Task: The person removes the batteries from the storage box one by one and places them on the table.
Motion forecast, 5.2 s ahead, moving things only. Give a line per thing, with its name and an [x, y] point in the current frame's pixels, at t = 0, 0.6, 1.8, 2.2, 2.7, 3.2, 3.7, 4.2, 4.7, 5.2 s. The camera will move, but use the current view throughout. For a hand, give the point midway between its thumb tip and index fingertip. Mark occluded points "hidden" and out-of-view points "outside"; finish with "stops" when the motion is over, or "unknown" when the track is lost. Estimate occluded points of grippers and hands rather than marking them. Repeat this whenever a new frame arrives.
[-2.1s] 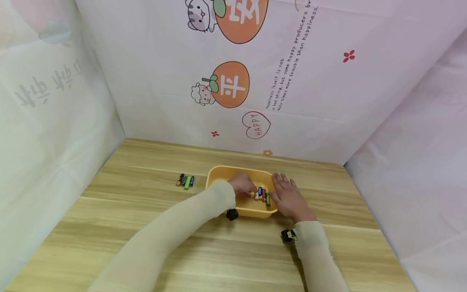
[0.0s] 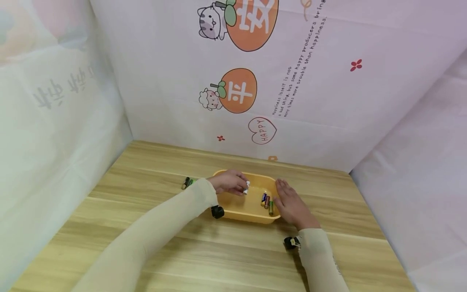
white battery: [247, 187] [239, 184] [225, 180] [218, 177] [211, 178] [208, 178] [207, 183] [206, 185] [204, 184] [191, 175]
left hand: [253, 185] [244, 182] [231, 178] [225, 176] [218, 176] [214, 176] [213, 180] [212, 184] [211, 183] [197, 173]

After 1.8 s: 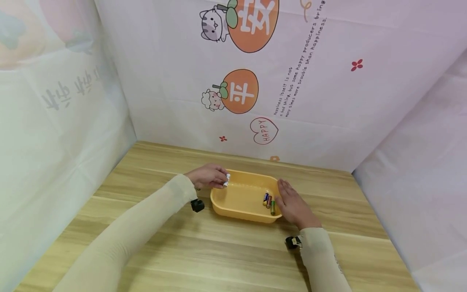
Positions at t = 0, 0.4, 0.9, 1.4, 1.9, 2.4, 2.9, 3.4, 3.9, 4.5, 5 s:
white battery: [227, 179] [220, 177] [213, 177] [210, 177] [210, 182] [208, 184] [207, 183] [194, 175] [183, 180] stops
left hand: [233, 178] [227, 175] [220, 176] [216, 176] [216, 180] [215, 184] [213, 182] [199, 173] [190, 177] stops

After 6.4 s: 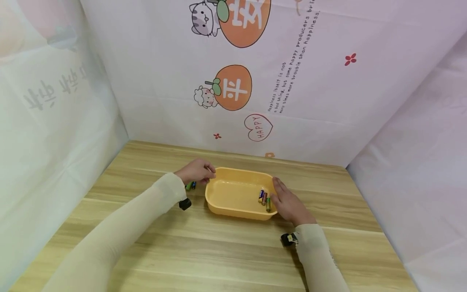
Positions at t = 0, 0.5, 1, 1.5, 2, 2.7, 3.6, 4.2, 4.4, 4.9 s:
left hand: [220, 175] [229, 177] [241, 184] [252, 191] [253, 189] [261, 193] [270, 197] stops

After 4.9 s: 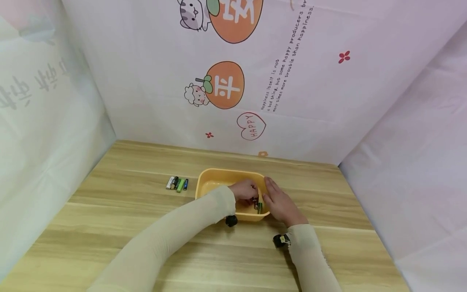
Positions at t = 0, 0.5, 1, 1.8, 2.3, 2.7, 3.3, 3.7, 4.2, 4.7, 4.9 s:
blue and gold battery: [256, 191] [256, 191] [249, 186] [231, 183] [217, 177] [203, 173] [179, 171] [167, 176] [162, 179] stops
left hand: [262, 197] [263, 190] [257, 185] [240, 180] [224, 175] [211, 170] [189, 168] [176, 172] [172, 175] stops

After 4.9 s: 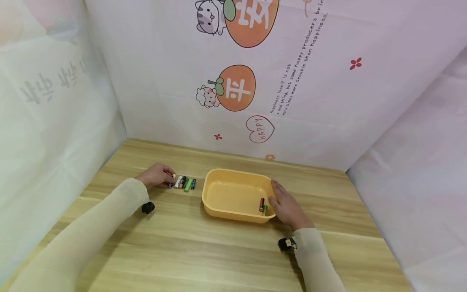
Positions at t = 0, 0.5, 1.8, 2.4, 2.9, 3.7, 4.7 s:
left hand: [180, 178] [181, 177] [197, 166] [220, 171] [233, 178] [244, 188] [252, 192]

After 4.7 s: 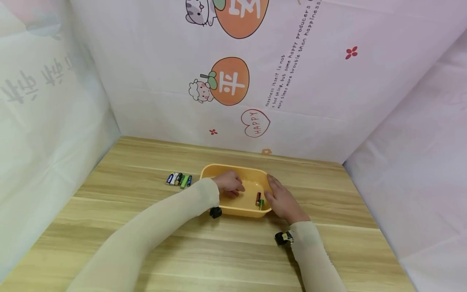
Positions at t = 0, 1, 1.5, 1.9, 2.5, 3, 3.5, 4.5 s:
red battery: [258, 199] [258, 199] [258, 199] [258, 200] [261, 202] [260, 197] [252, 188] [222, 174]
left hand: [248, 188] [258, 194] [261, 194] [264, 195] [266, 200] [264, 197] [259, 187] [230, 174]

